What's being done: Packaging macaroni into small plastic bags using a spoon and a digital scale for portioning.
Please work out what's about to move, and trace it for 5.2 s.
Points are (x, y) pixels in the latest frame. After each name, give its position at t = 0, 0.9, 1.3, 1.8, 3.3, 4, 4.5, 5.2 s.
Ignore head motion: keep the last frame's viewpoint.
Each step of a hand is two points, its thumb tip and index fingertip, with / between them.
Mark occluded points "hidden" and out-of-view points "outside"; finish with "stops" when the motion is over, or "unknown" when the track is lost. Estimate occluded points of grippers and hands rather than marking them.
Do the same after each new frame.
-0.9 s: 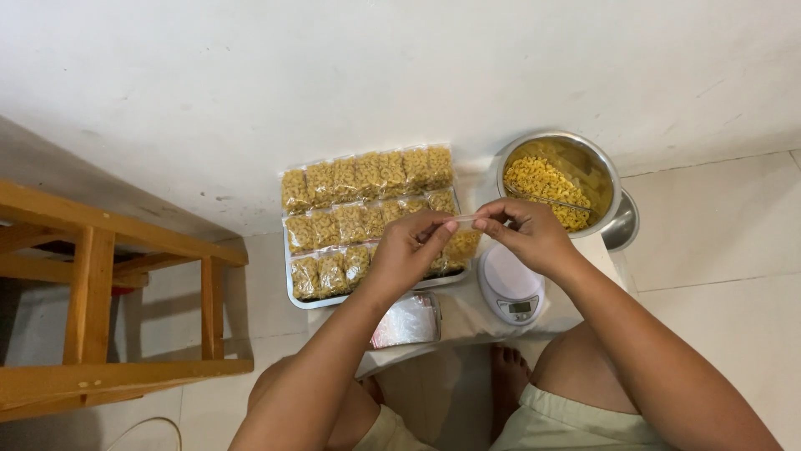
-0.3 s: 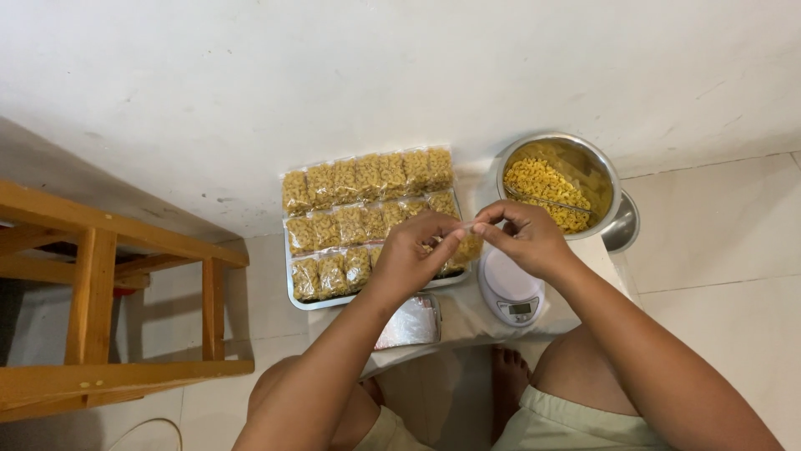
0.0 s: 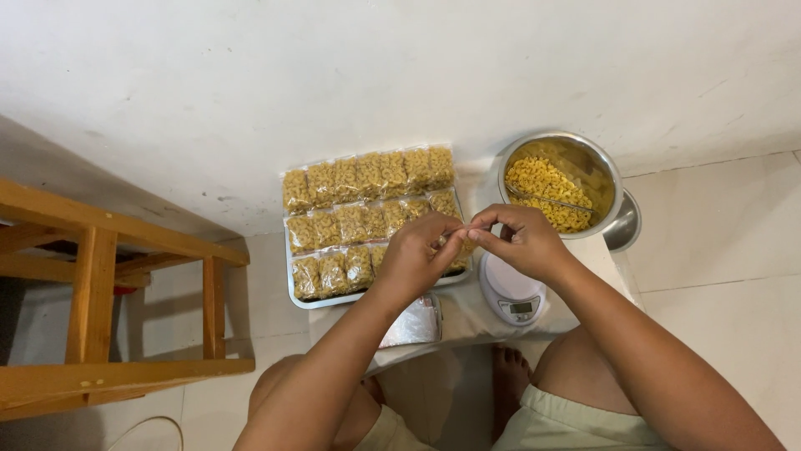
small clear zip bag of macaroni: (467, 247) (468, 226) (462, 223) (462, 226) (464, 237) (462, 241) (462, 244) (462, 229)
left hand: (465, 233)/(465, 232) (472, 256)/(458, 224) (477, 253)/(457, 224) (463, 235)/(452, 241) (456, 229)/(462, 224) (445, 221)/(452, 202) (449, 220)/(458, 228) (468, 241)/(452, 226)
right hand: (470, 231)/(467, 226) (472, 232)/(475, 207) (473, 239)/(476, 211) (470, 236)/(475, 227) (475, 225)/(471, 212) (483, 215)/(471, 211) (480, 220)/(470, 208) (470, 260)/(468, 195)

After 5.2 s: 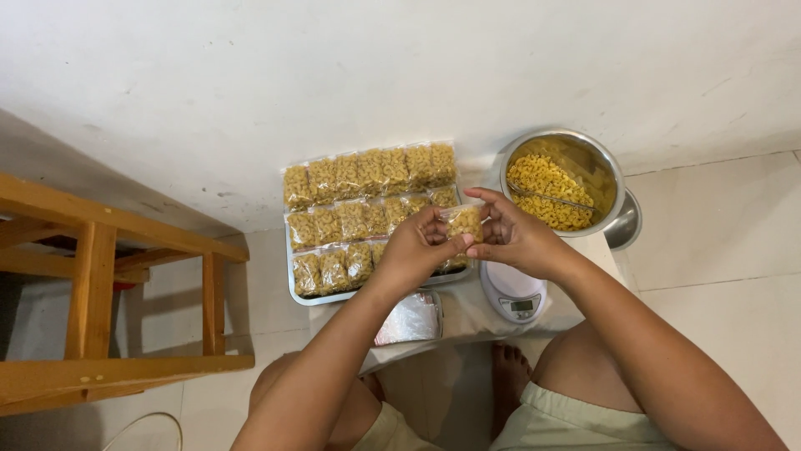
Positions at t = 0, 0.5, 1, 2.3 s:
left hand: (470, 239)/(454, 223) (468, 245)/(457, 228) (473, 237)/(458, 226) (464, 231)/(433, 245)
right hand: (472, 258)/(471, 192) (474, 243)/(474, 187) (476, 238)/(473, 193) (469, 234)/(457, 213)

